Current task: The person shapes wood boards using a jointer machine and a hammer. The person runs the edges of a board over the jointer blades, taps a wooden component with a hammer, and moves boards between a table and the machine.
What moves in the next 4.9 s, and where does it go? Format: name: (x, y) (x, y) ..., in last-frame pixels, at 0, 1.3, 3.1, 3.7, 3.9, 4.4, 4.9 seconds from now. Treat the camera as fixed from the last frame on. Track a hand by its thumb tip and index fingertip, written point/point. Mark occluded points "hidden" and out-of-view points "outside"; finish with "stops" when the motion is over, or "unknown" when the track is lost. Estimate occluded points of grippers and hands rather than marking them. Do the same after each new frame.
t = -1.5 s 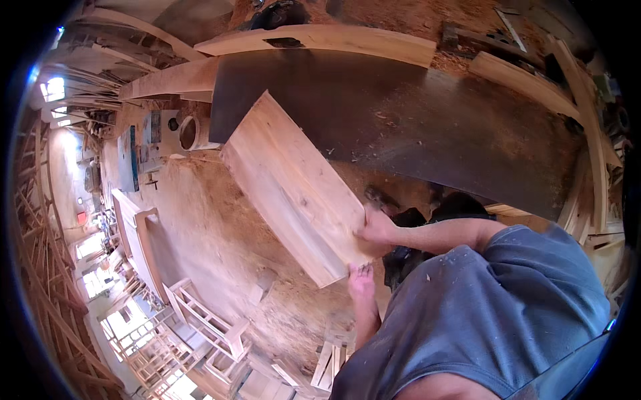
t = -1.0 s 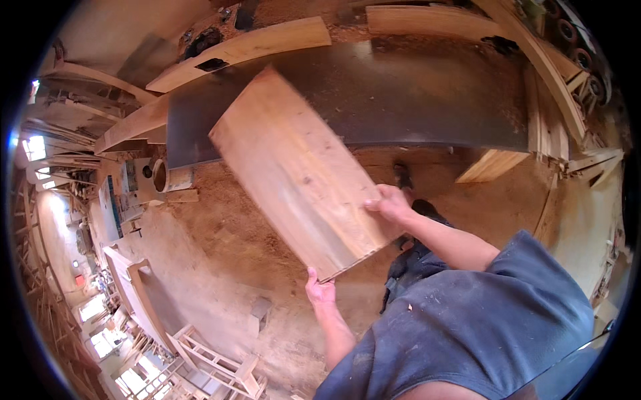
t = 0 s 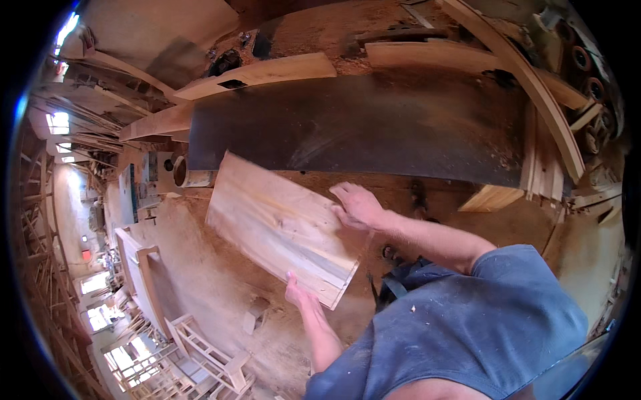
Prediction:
wide wooden panel with grey streak: (285, 228) (323, 167) (333, 130) (322, 125) (319, 125) (318, 125) (340, 146)
left hand: (289, 272)/(297, 271) (351, 204)/(359, 206) (284, 112)/(259, 109) (278, 117)/(254, 111) (276, 117)/(253, 110) (275, 117)/(252, 111) (288, 135)/(260, 133)
right hand: (333, 209)/(334, 192) (404, 177)/(391, 154) (418, 150)/(406, 125) (399, 148)/(389, 126) (397, 148)/(387, 126) (394, 146)/(386, 127) (444, 142)/(458, 118)

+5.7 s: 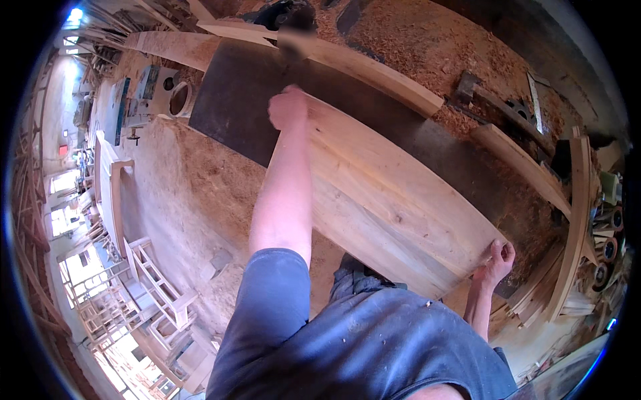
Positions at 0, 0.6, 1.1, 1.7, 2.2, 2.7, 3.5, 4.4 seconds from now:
wide wooden panel with grey streak: (386, 200) (386, 192) (397, 174) (396, 173) (377, 155) (360, 149) (332, 129) (292, 109)
left hand: (288, 88)/(286, 102) (321, 155)/(294, 138) (334, 126)/(305, 106) (342, 129)/(318, 94) (317, 120)/(295, 87) (302, 111)/(281, 79) (275, 96)/(254, 68) (247, 82)/(227, 61)
right hand: (497, 242)/(503, 239) (458, 248)/(469, 225) (468, 225)/(479, 200) (463, 229)/(472, 207) (447, 217)/(454, 194) (433, 207)/(442, 182) (393, 182)/(405, 151) (350, 153)/(358, 122)

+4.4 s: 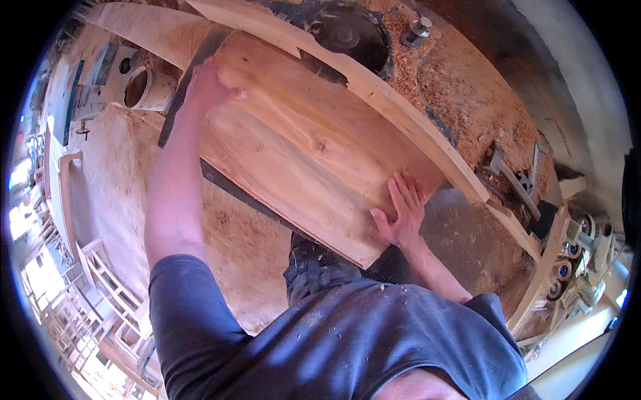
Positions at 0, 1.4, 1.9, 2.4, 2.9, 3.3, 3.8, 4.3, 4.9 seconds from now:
wide wooden panel with grey streak: (311, 148) (253, 123) (231, 107) (208, 86) (250, 144) (368, 212) (419, 238) (410, 247) (397, 238)
short wooden rail with tenons: hidden hidden hidden hidden hidden (507, 335) (507, 335) (511, 337) (513, 349)
left hand: (243, 94)/(216, 59) (189, 72)/(183, 46) (170, 62)/(158, 47) (155, 52)/(143, 38) (172, 97)/(156, 83) (286, 174)/(250, 156) (352, 214)/(336, 180) (356, 281)/(354, 277) (365, 272)/(364, 264)
right hand: (375, 211)/(392, 182) (310, 172)/(320, 140) (274, 150)/(283, 116) (233, 119)/(242, 89) (292, 196)/(294, 173) (415, 270)/(428, 257) (430, 313)/(444, 304) (482, 316)/(494, 315) (492, 330)/(492, 325)

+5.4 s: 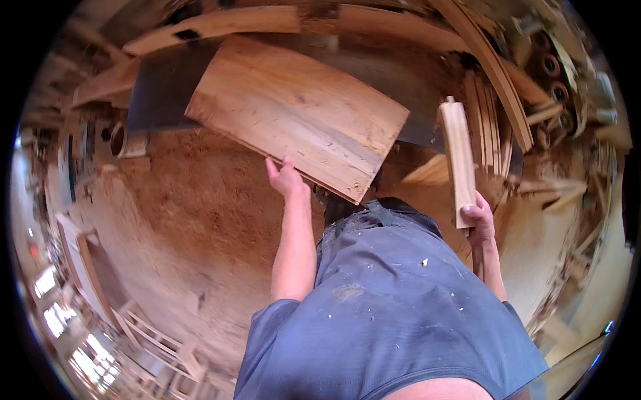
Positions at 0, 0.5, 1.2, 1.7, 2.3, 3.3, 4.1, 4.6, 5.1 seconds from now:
wide wooden panel with grey streak: (298, 115) (288, 116) (269, 108) stops
short wooden rail with tenons: (458, 163) (321, 146) (280, 128) (259, 113) (242, 100) (257, 68) (262, 118) (268, 121) (268, 122)
left hand: (288, 157)/(272, 153) (280, 166)/(271, 166) (272, 171)/(259, 175) (263, 154)/(250, 162) (268, 160)/(250, 167) (260, 171)/(243, 183) (269, 153)/(251, 171) (265, 149)/(245, 171) (267, 151)/(241, 172)
right hand: (465, 207)/(459, 191) (397, 149)/(383, 123) (341, 97)/(313, 92) (334, 70)/(333, 65) (333, 75)/(324, 58) (320, 78)/(319, 58) (339, 63)/(332, 52) (333, 62)/(332, 49) (330, 61)/(329, 51)

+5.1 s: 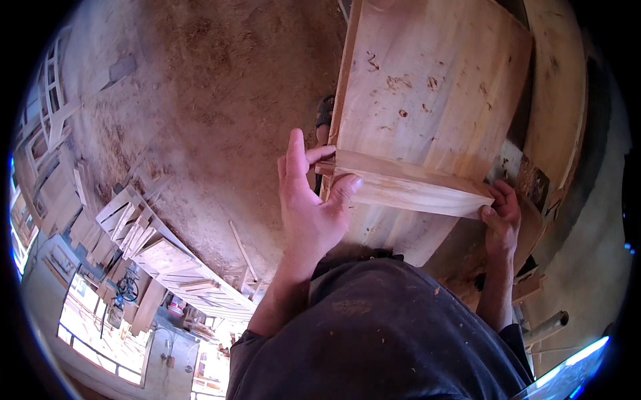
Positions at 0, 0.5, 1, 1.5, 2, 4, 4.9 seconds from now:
wide wooden panel with grey streak: (423, 115) (423, 115) (423, 115) (423, 115) (423, 115) (316, 223) (226, 286)
short wooden rail with tenons: (411, 186) (421, 186) (461, 188) (486, 190) (473, 193) (474, 273) (474, 273)
left hand: (357, 177)/(298, 130) (338, 172)/(287, 130) (331, 171)/(280, 130) (318, 170)/(267, 128) (311, 176)/(271, 125) (266, 240)/(275, 246) (255, 307)/(259, 300)
right hand: (486, 209)/(495, 181) (472, 206)/(487, 178) (465, 208)/(493, 173) (464, 208)/(492, 173) (464, 208)/(483, 172) (373, 265)/(375, 252) (233, 285)/(230, 276)

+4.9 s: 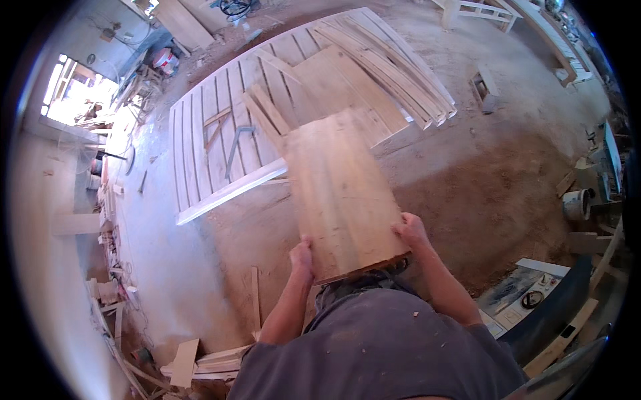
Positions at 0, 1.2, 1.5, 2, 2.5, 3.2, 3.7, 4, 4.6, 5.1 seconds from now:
wide wooden panel with grey streak: (340, 195) (278, 138) (278, 138) (278, 138) (278, 138) (278, 138) (278, 138) (278, 138) (278, 138) hidden
wide knotty wooden panel: (343, 90) (343, 90) (343, 90) (343, 90) (343, 90) (343, 90) (343, 90) (349, 101) (356, 84) (424, 170)
left hand: (307, 235)/(316, 240) (333, 183)/(335, 184) (413, 215)/(416, 206) (481, 284)/(485, 275) (485, 295)/(487, 287) (372, 238)/(368, 241) (345, 156)/(345, 161) (346, 154)/(349, 160) (356, 127)/(360, 126) (356, 130)/(359, 134)
right hand: (394, 227)/(395, 221) (409, 307)/(412, 303) (434, 336)/(442, 334) (432, 362)/(441, 376) (424, 365)/(438, 378) (458, 366)/(475, 370) (424, 314)/(432, 307) (428, 254)/(434, 245) (383, 122)/(384, 120) (445, 241)/(449, 221)

